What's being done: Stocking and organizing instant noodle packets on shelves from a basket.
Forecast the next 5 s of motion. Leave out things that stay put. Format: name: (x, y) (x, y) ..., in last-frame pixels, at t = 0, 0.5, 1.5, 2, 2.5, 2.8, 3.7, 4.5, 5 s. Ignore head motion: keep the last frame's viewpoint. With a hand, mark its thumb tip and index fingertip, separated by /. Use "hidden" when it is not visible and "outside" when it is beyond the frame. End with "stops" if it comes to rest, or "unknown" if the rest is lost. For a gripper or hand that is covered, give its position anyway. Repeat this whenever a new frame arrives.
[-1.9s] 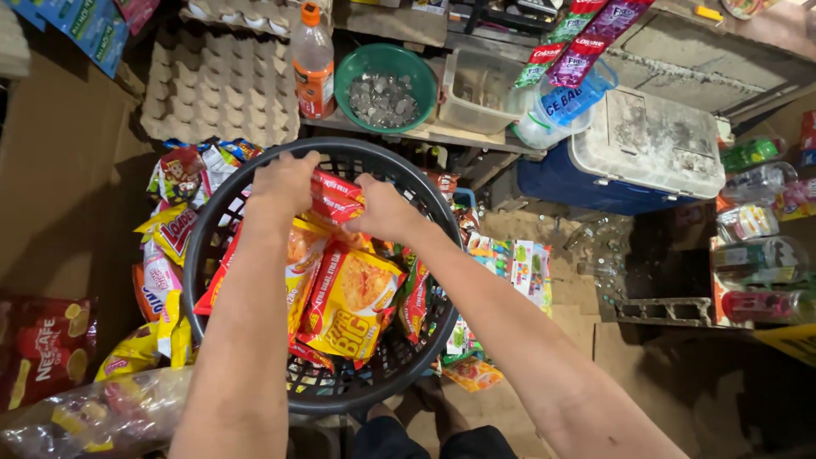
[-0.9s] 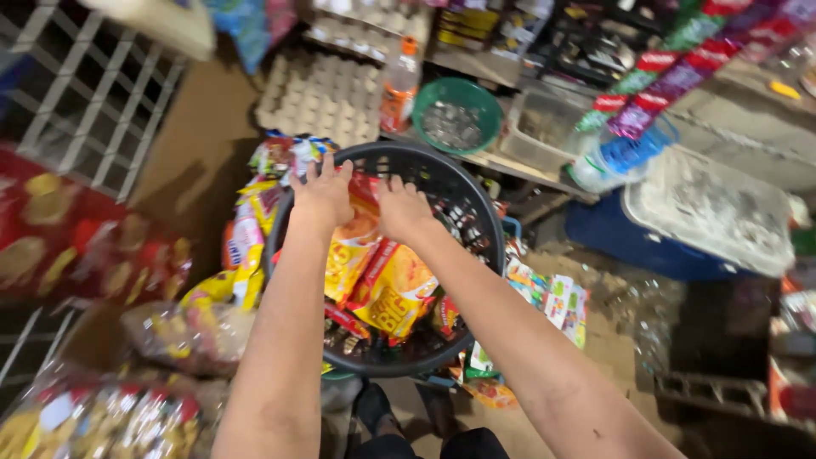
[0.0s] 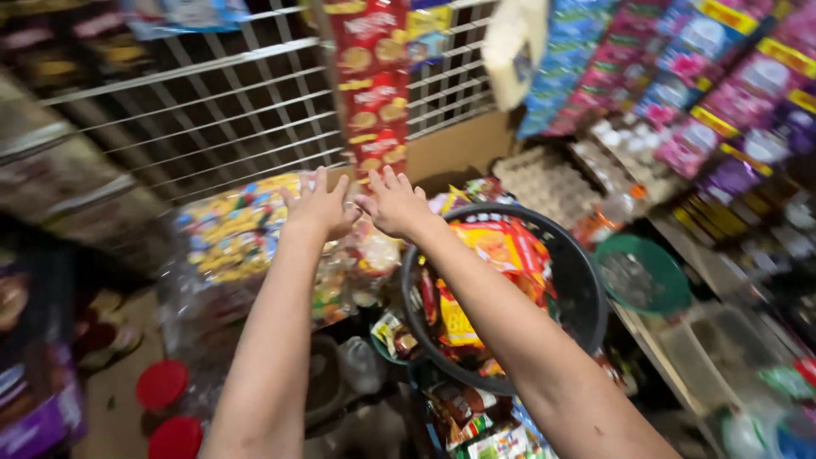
left hand: (359, 213)/(344, 176) (133, 241)/(103, 213) outside unknown
right hand: (357, 202)/(374, 169) (132, 227)/(148, 182) outside unknown

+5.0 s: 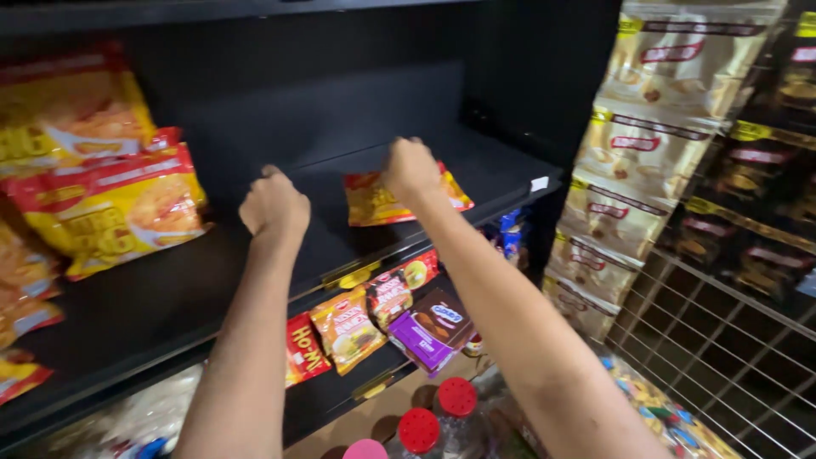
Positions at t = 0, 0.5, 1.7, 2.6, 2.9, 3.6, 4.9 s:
yellow Xtra Big noodle packet: (402, 199) (402, 199) (402, 199) (402, 199) (402, 199) (402, 199) (425, 245)
yellow Xtra Big noodle packet: (115, 210) (115, 210) (245, 195) (374, 176) (401, 175) (400, 183) (456, 202)
left hand: (290, 193)/(269, 181) (190, 215)/(133, 208) (188, 177)/(191, 170) (315, 182)/(317, 182) (346, 177)/(345, 177) (369, 161)/(352, 178) (444, 175)/(449, 181)
right hand: (386, 163)/(397, 157) (232, 208)/(245, 194) (284, 161)/(282, 170) (421, 151)/(421, 157) (450, 158)/(454, 161) (424, 152)/(447, 174) (487, 194)/(474, 200)

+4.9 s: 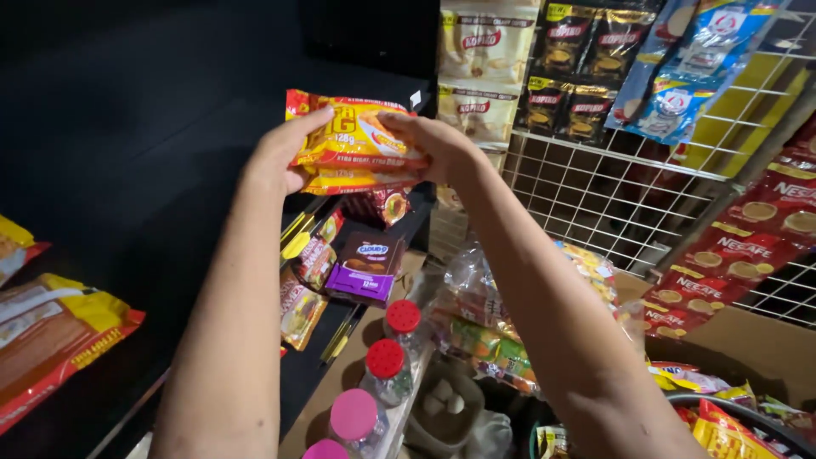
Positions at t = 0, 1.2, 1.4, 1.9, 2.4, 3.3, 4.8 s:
yellow Xtra Big noodle packet: (361, 176) (695, 299) (790, 358) outside outside hidden hidden
yellow Xtra Big noodle packet: (354, 134) outside outside outside outside outside outside
left hand: (329, 109)/(335, 115) (645, 215)/(651, 216) (736, 270)/(739, 276) outside outside outside (524, 200)/(512, 154)
right hand: (382, 115)/(370, 127) (717, 233)/(692, 237) outside/(790, 312) outside outside outside (536, 196)/(569, 161)

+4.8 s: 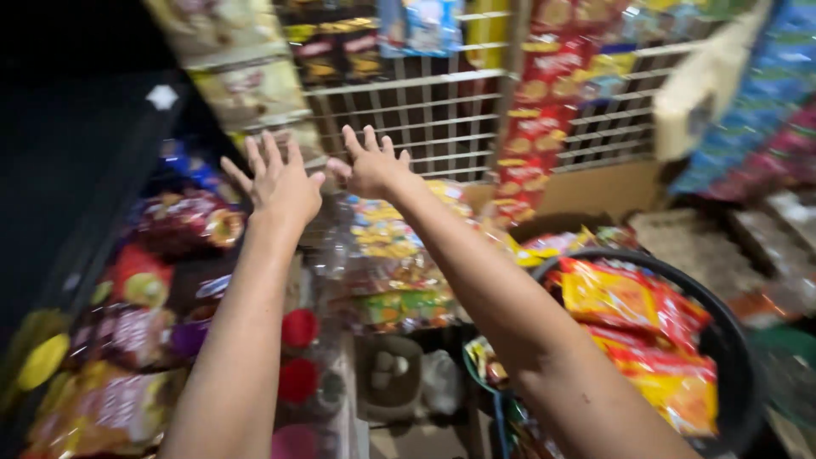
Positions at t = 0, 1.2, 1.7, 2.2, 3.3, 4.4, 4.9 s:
left hand: (320, 178)/(290, 139) outside outside outside outside outside outside
right hand: (330, 170)/(346, 126) outside outside outside outside outside outside

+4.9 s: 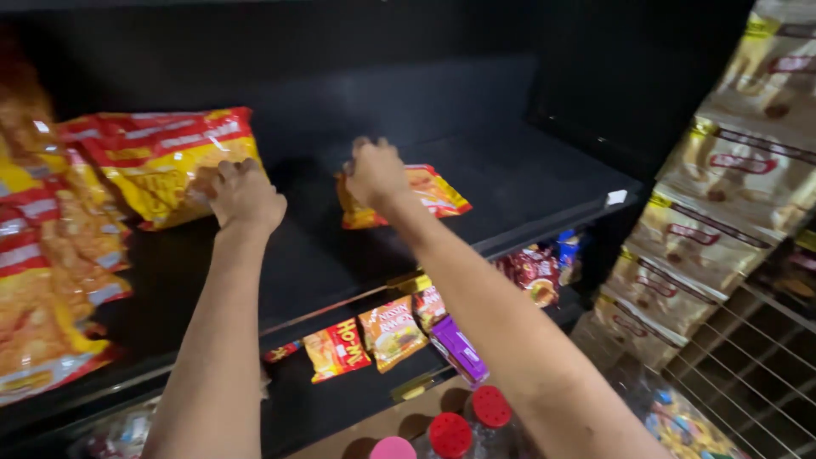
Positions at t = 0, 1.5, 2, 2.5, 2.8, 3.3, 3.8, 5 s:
yellow Xtra Big noodle packet: (179, 166) (212, 166) (354, 173) (378, 184) (368, 191) stops
yellow Xtra Big noodle packet: hidden (173, 158) (173, 158) (173, 158) (173, 158) (173, 158) (176, 160) (229, 157)
left hand: (276, 195)/(248, 165) (215, 184)/(200, 182) (301, 163)/(290, 168) (326, 192)/(322, 194) (292, 172)/(281, 176) (200, 183)/(173, 160) (177, 171)/(142, 155) (199, 154)/(199, 149)
right hand: (349, 163)/(357, 150) (279, 152)/(277, 161) (398, 139)/(418, 147) (448, 183)/(443, 169) (387, 137)/(398, 131) (265, 169)/(262, 164) (261, 182)/(272, 153) (263, 174)/(256, 175)

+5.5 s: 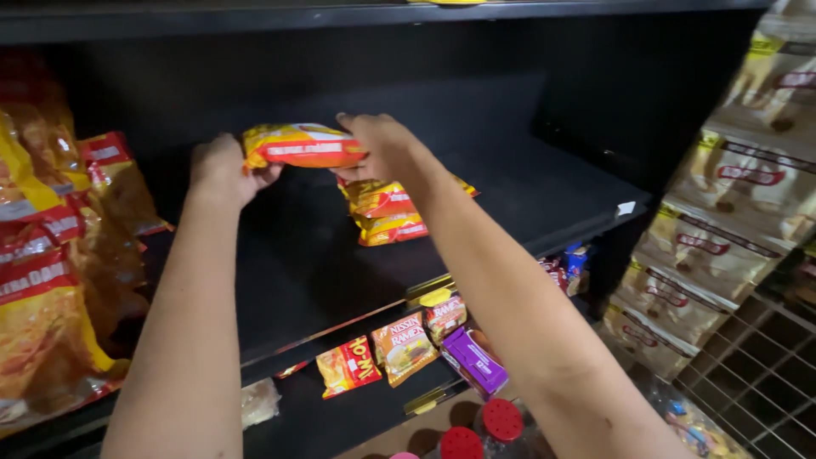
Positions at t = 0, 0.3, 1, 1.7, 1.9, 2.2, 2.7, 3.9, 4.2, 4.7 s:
yellow Xtra Big noodle packet: (393, 227) (393, 227) (393, 227) (412, 225) (410, 229) (426, 223) (594, 313) outside outside hidden
yellow Xtra Big noodle packet: (385, 196) (385, 196) (385, 196) (411, 206) (407, 206) (429, 201) (609, 294) hidden hidden hidden
yellow Xtra Big noodle packet: (303, 147) (379, 155) (395, 164) (399, 165) (399, 167) (429, 158) (623, 228) hidden hidden hidden
left hand: (226, 133)/(243, 140) (319, 138)/(308, 150) (342, 153)/(319, 165) (359, 143)/(340, 159) (364, 137)/(372, 170) (409, 124)/(402, 146) (601, 180)/(596, 196) unknown
right hand: (342, 117)/(351, 130) (419, 126)/(418, 128) (444, 145)/(454, 142) (431, 142)/(444, 163) (439, 144)/(446, 178) (475, 136)/(449, 168) (695, 225)/(644, 225) unknown

